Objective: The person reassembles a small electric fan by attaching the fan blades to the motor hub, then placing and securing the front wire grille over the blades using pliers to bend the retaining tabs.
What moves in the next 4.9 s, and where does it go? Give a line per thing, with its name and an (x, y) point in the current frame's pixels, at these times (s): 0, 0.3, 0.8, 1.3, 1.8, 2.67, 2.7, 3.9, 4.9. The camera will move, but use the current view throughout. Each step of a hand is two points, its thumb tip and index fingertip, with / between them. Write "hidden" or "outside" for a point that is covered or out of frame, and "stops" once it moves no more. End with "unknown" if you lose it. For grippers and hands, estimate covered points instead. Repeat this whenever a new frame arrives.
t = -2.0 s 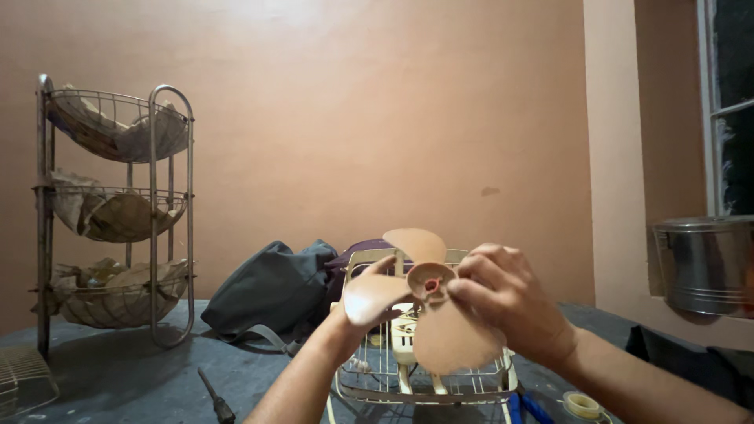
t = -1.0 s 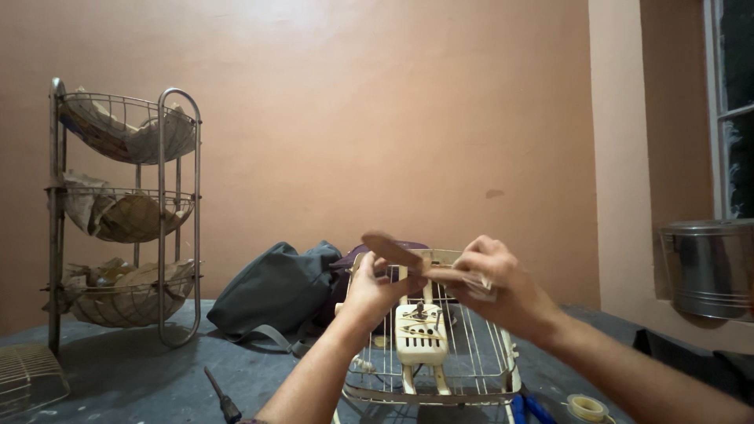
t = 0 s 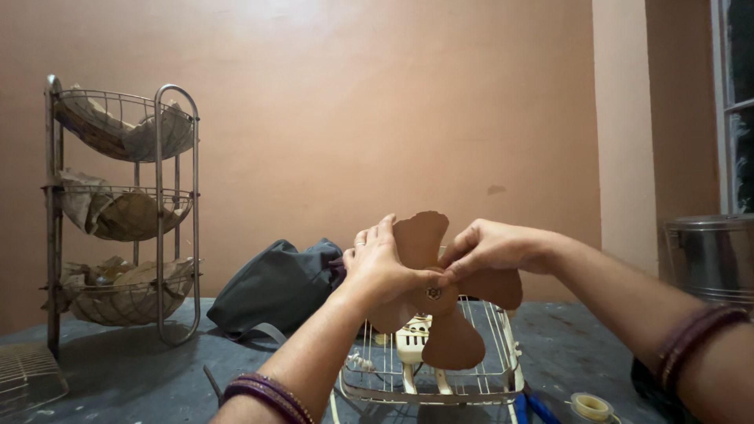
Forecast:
tan plastic fan blades: (434, 290) (430, 295) (438, 303) (437, 306) (435, 310) (435, 308) (435, 309) (436, 310) (423, 322)
left hand: (442, 284)/(384, 213) (430, 293)/(368, 215) (439, 295)/(386, 256) (436, 296)/(382, 264) (436, 297)/(377, 266) (432, 298)/(377, 275) (433, 297)/(378, 275) (418, 284)/(367, 262) (376, 269)/(355, 273)
right hand: (449, 279)/(443, 271) (444, 275)/(437, 269) (450, 273)/(453, 270) (448, 278)/(451, 272) (446, 285)/(445, 275) (440, 328)/(431, 286) (439, 328)/(431, 286) (445, 336)/(438, 284) (383, 296)/(398, 268)

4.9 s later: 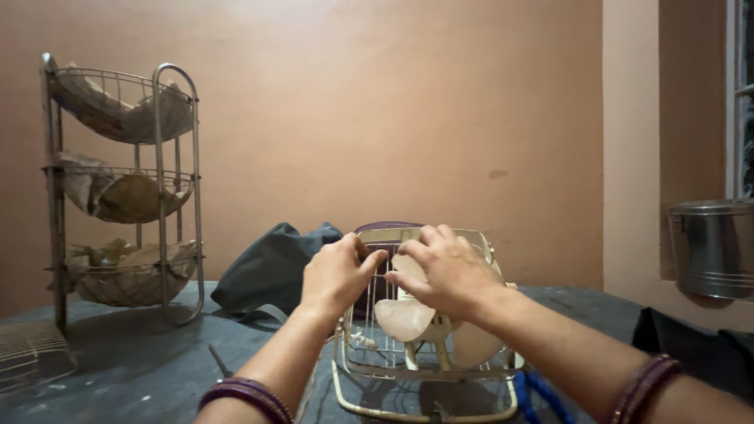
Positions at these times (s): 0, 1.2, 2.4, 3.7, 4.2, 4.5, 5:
cream front wire grille: (28, 356) (28, 356) outside (328, 218) (387, 223) (406, 225) (437, 245)
left hand: (384, 252)/(362, 257) (99, 389)/(52, 371) (31, 402)/(16, 365) (376, 287)/(372, 231) (420, 307)/(424, 249) (442, 311)/(442, 256) (358, 222)/(330, 209)
right hand: (391, 279)/(405, 252) outside/(125, 422) outside (400, 209)/(431, 206) (451, 217)/(463, 222) (468, 207)/(467, 235) (501, 231)/(500, 248)

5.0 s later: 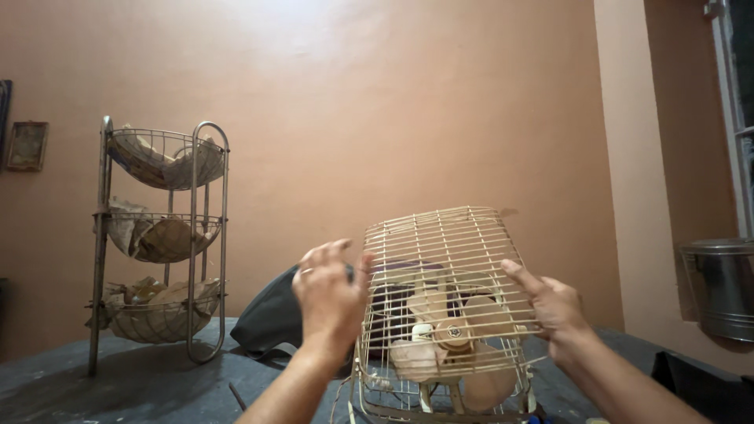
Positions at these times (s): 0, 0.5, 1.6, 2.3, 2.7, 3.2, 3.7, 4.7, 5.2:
cream front wire grille: (445, 280) (446, 299) (440, 302) (479, 298) (455, 286) (388, 214) (439, 234) (441, 296) (450, 311)
left hand: (370, 259)/(344, 245) (357, 288)/(368, 308) (369, 269)/(363, 300) (371, 262)/(391, 276) (356, 250)/(378, 277) (310, 282)/(354, 290) (357, 255)/(366, 273) (367, 287)/(367, 316) (381, 295)/(372, 329)
right hand: (508, 267)/(509, 283) (517, 274)/(514, 292) (506, 263)/(501, 283) (554, 284)/(548, 314) (536, 254)/(530, 276) (481, 237)/(487, 258) (493, 224)/(510, 252) (512, 274)/(512, 301) (522, 292)/(515, 316)

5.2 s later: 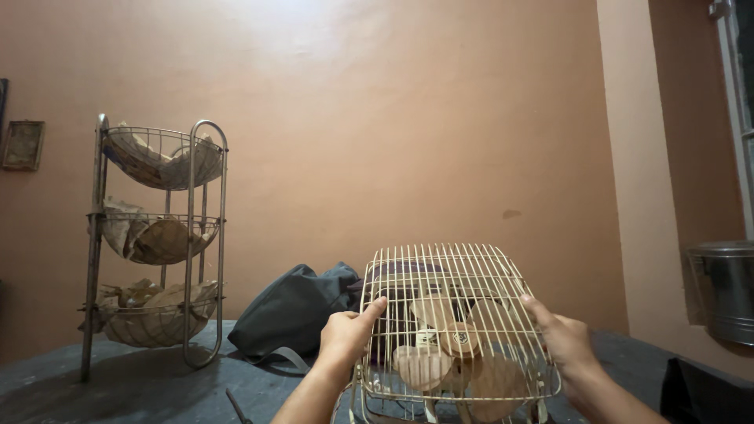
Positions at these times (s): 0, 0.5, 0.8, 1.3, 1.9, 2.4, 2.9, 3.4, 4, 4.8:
cream front wire grille: (452, 319) (457, 322) (453, 326) (452, 329) (452, 329) (451, 330) (449, 329) (449, 330) (446, 337) (445, 337)
left hand: (381, 302)/(372, 335) (393, 297)/(377, 330) (389, 303)/(373, 335) (387, 305)/(371, 338) (384, 307)/(368, 340) (384, 307)/(367, 339) (386, 303)/(368, 338) (385, 306)/(368, 339) (379, 324)/(366, 346) (375, 322)/(370, 342)
right hand: (526, 299)/(518, 323) (536, 308)/(526, 328) (532, 313)/(522, 339) (529, 315)/(521, 344) (527, 314)/(523, 345) (526, 313)/(520, 345) (528, 313)/(520, 343) (527, 312)/(522, 344) (522, 321)/(521, 336) (517, 320)/(516, 338)

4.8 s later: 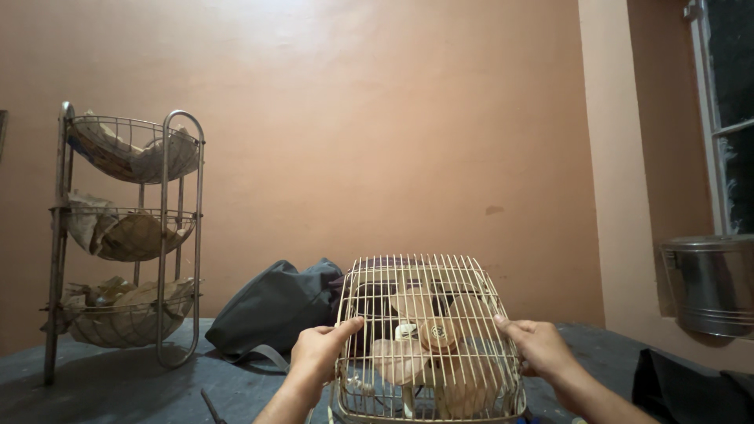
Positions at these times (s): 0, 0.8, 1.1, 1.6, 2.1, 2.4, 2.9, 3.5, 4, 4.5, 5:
cream fan body with stand: (426, 356) (426, 356) (426, 356) (426, 356) (426, 356) (424, 358) (423, 360) (417, 352) (413, 353) (406, 353) (408, 360)
cream front wire grille: (426, 333) (426, 334) (427, 335) (425, 334) (423, 334) (421, 335) (417, 332) (412, 328) (407, 329) (398, 328) (398, 325)
left hand: (356, 320)/(350, 340) (355, 321)/(353, 338) (356, 319)/(352, 338) (355, 320)/(351, 337) (350, 322)/(353, 349) (363, 357)/(351, 381) (370, 359)/(355, 376) (353, 351)/(351, 367) (338, 342)/(347, 362) (326, 340)/(330, 357) (468, 392)/(430, 315)
right hand: (497, 316)/(496, 333) (498, 317)/(506, 354) (499, 313)/(513, 355) (499, 316)/(511, 356) (500, 324)/(506, 346) (500, 326)/(500, 347) (495, 321)/(494, 345) (480, 324)/(476, 343) (463, 333)/(471, 356) (446, 339)/(472, 350) (445, 338)/(456, 348)

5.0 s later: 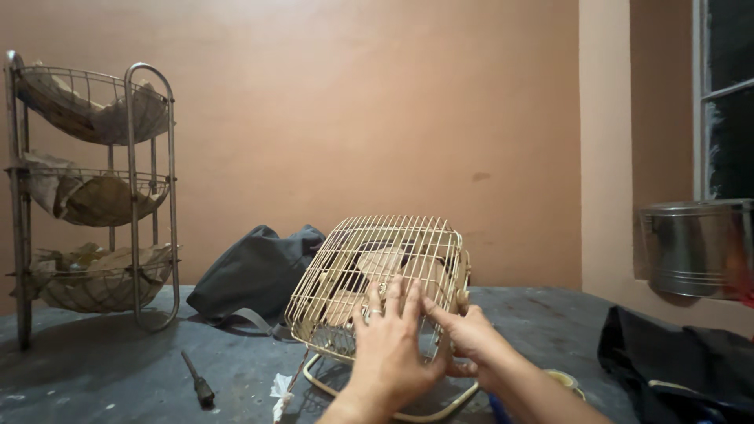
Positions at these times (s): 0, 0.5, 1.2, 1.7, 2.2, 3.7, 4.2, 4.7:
cream front wire grille: (377, 286) (377, 285) (372, 282) (364, 281) (359, 276) (369, 277) stops
blue-handled pliers: (498, 409) (498, 409) (498, 409) (498, 409) (498, 409) (498, 404) (502, 383) (526, 315)
left hand: (444, 349)/(408, 276) (441, 377)/(417, 275) (420, 379)/(406, 270) (371, 377)/(372, 268) (363, 378)/(363, 271) (438, 327)/(423, 262) (425, 311)/(428, 255) (430, 306)/(433, 255)
right hand: (423, 299)/(436, 310) (470, 291)/(471, 309) (461, 287)/(447, 329) (434, 293)/(423, 329) (452, 311)/(458, 290) (462, 396)/(494, 376) (492, 402)/(516, 399) (532, 337)/(519, 346)

